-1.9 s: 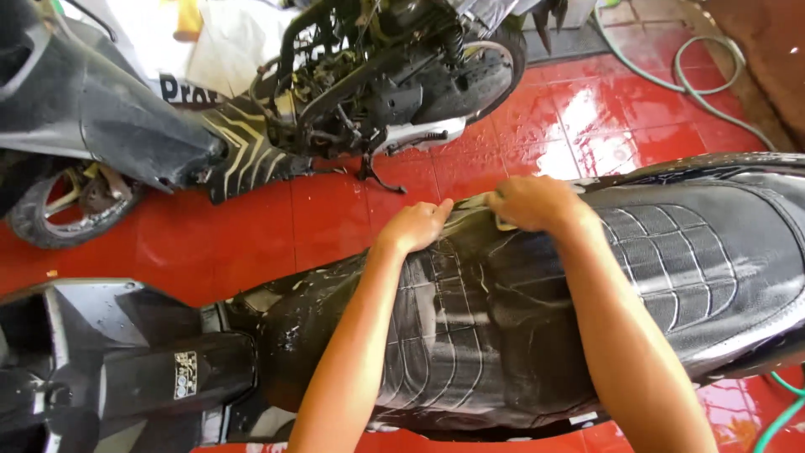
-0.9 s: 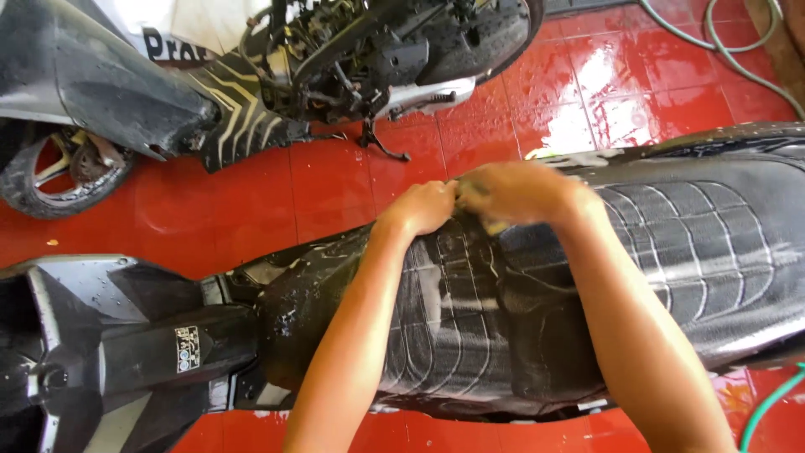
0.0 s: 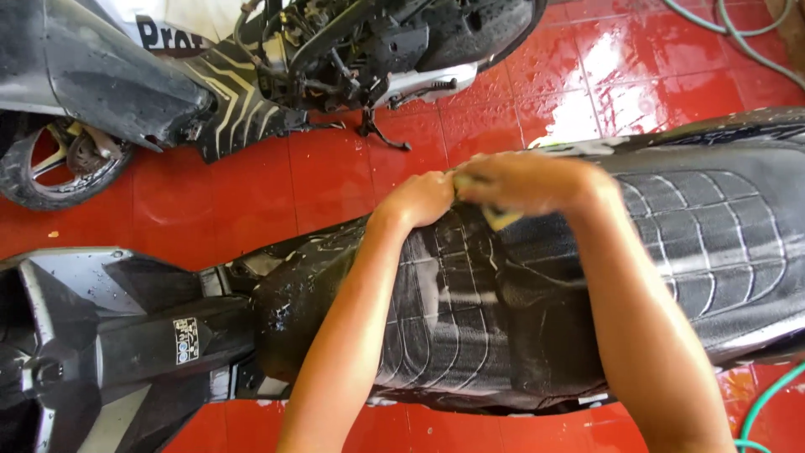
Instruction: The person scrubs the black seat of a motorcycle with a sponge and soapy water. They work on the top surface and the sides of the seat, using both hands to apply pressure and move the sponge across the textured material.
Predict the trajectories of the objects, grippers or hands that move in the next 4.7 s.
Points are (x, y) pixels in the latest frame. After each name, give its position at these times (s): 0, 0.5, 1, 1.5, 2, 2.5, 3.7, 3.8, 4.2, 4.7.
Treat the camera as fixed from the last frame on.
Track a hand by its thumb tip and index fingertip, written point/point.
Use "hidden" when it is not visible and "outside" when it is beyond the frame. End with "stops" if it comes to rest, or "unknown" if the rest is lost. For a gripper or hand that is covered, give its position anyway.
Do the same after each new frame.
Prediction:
yellow and green sponge: (496, 208) (517, 182) (518, 173) (490, 206) (488, 213) (497, 221) (505, 210) (505, 220) (500, 205) (498, 210)
left hand: (449, 180)/(452, 186) (458, 166)/(454, 184) (450, 172)/(453, 184) (435, 195)/(438, 207) (438, 188)/(434, 205) (443, 195)/(442, 207) (448, 185)/(448, 198) (444, 185)/(457, 183) (446, 186)/(448, 197) (449, 192)/(448, 202)
right hand: (470, 182)/(469, 196) (498, 170)/(505, 172) (476, 159)/(482, 158) (448, 191)/(459, 192) (446, 190)/(452, 184) (456, 198)/(454, 191) (459, 194)/(457, 180) (457, 202)/(445, 182) (458, 191)/(458, 180) (454, 188)/(471, 191)

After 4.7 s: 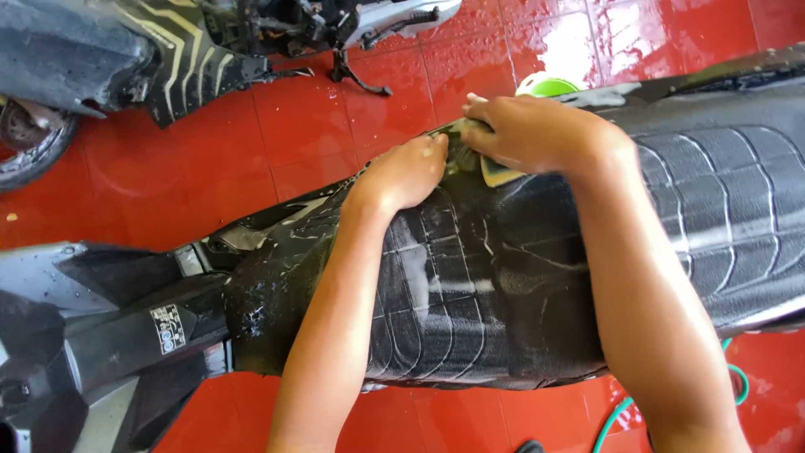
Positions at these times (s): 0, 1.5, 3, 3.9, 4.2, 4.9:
yellow and green sponge: (498, 161) (523, 162) (523, 164) (520, 143) (497, 154) (498, 163)
left hand: (445, 142)/(443, 155) (478, 122)/(467, 147) (463, 121)/(472, 138) (459, 105)/(477, 106) (442, 117)/(455, 132) (452, 97)/(439, 135)
right hand: (451, 136)/(468, 142) (484, 135)/(516, 124) (478, 125)/(517, 138) (485, 100)/(510, 101) (467, 109)/(486, 100) (465, 108)/(493, 95)

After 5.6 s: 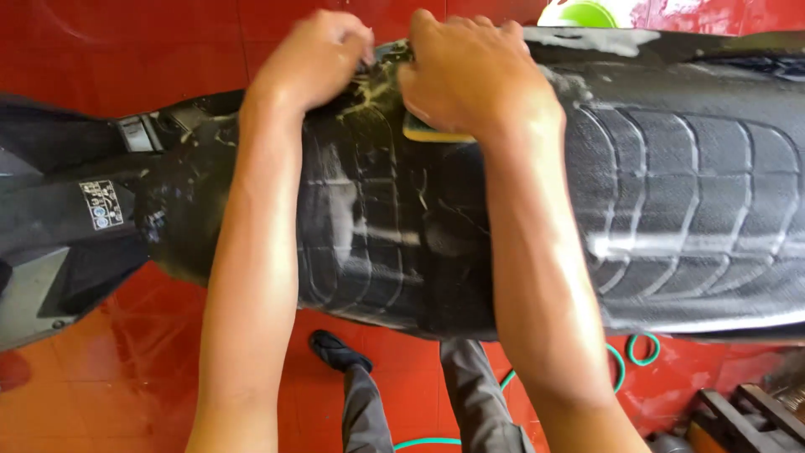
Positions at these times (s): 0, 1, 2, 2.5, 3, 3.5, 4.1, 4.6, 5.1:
yellow and green sponge: (438, 122) hidden hidden (597, 261) (569, 251) (550, 234) (526, 214) (571, 208) (621, 201)
left hand: (356, 33)/(369, 55) (357, 277)/(319, 251) (356, 274)/(318, 234) (354, 271)/(316, 232) (354, 266)/(317, 229) (347, 261)/(307, 224) (344, 261)/(302, 224) (338, 254)/(296, 217) (327, 258)/(284, 222)
right hand: (407, 64)/(424, 45) (640, 185)/(667, 118) (490, 236)/(522, 183) (569, 228)/(620, 178) (561, 215)/(617, 168) (493, 215)/(564, 145) (475, 212)/(536, 144) (471, 163)/(523, 88) (573, 182)/(651, 107)

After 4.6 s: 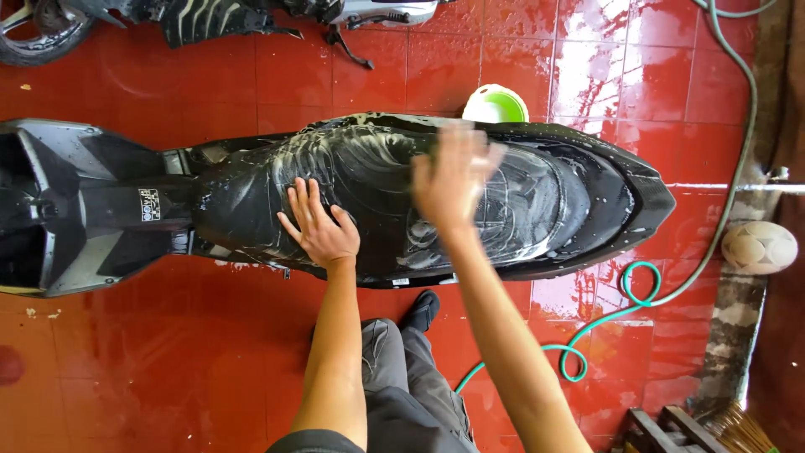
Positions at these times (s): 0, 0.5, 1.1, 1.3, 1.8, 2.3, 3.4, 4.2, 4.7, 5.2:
yellow and green sponge: (471, 188) (495, 186) (488, 199) (481, 209) (463, 235) (487, 282) (306, 220) (363, 223) (373, 234) (372, 234)
left hand: (334, 206)/(311, 179) (327, 207)/(304, 180) (323, 205)/(300, 178) (321, 208)/(300, 180) (322, 230)/(306, 200) (322, 266)/(297, 240) (348, 243)/(305, 238) (426, 270)/(371, 260) (452, 270)/(404, 270) (402, 221)/(352, 237)
right hand: (421, 158)/(449, 121) (474, 174)/(508, 139) (469, 185)/(500, 147) (421, 215)/(439, 174) (445, 261)/(457, 217) (511, 297)/(511, 252) (335, 208)/(289, 206) (366, 245)/(331, 204) (386, 254)/(339, 227) (395, 201)/(344, 163)

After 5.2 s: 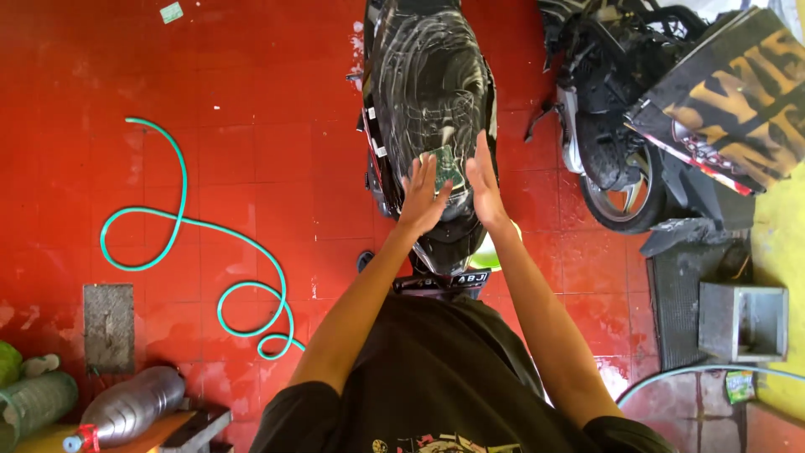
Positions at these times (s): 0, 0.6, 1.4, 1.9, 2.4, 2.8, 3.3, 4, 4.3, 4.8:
yellow and green sponge: (439, 169) (451, 185) (448, 181) (440, 176) (438, 172) (439, 179) (448, 174) (457, 176) stops
left hand: (452, 185)/(434, 158) (462, 216)/(452, 180) (458, 210)/(451, 178) (448, 202)/(442, 172) (440, 195)/(440, 169) (442, 212)/(439, 187) (430, 223)/(425, 183) (428, 230)/(422, 189) (437, 240)/(418, 207) (439, 221)/(401, 180)
right hand: (468, 160)/(483, 131) (480, 139)/(491, 108) (476, 124)/(486, 88) (521, 149)/(516, 106) (510, 74)/(499, 27) (451, 121)/(454, 101) (441, 201)/(439, 170) (440, 194)/(449, 169) (455, 231)/(456, 204) (481, 91)/(481, 80)

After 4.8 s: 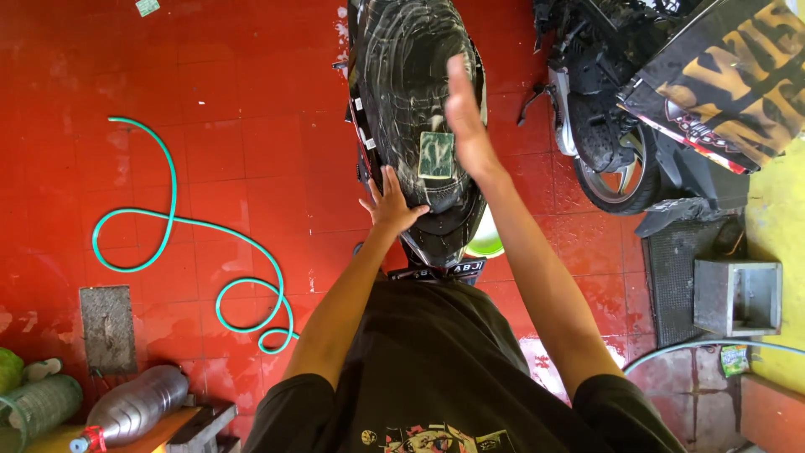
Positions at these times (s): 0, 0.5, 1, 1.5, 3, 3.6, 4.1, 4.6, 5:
yellow and green sponge: (436, 155) (436, 155) (433, 128) (434, 146) (411, 133) (411, 145) (412, 154) (476, 175) (470, 153)
left hand: (428, 208)/(387, 167) (439, 188)/(420, 161) (411, 202)/(375, 180) (397, 195)/(372, 170) (419, 193)/(395, 163) (435, 168)/(416, 143) (427, 176)/(417, 150) (470, 198)/(467, 179) (453, 188)/(440, 158)
right hand: (452, 70)/(457, 58) (428, 131)/(439, 97) (414, 161)/(433, 131) (432, 174)/(427, 146) (456, 137)/(458, 104) (445, 147)/(446, 114) (459, 157)/(466, 126) (470, 196)/(479, 166) (466, 166)/(479, 141)

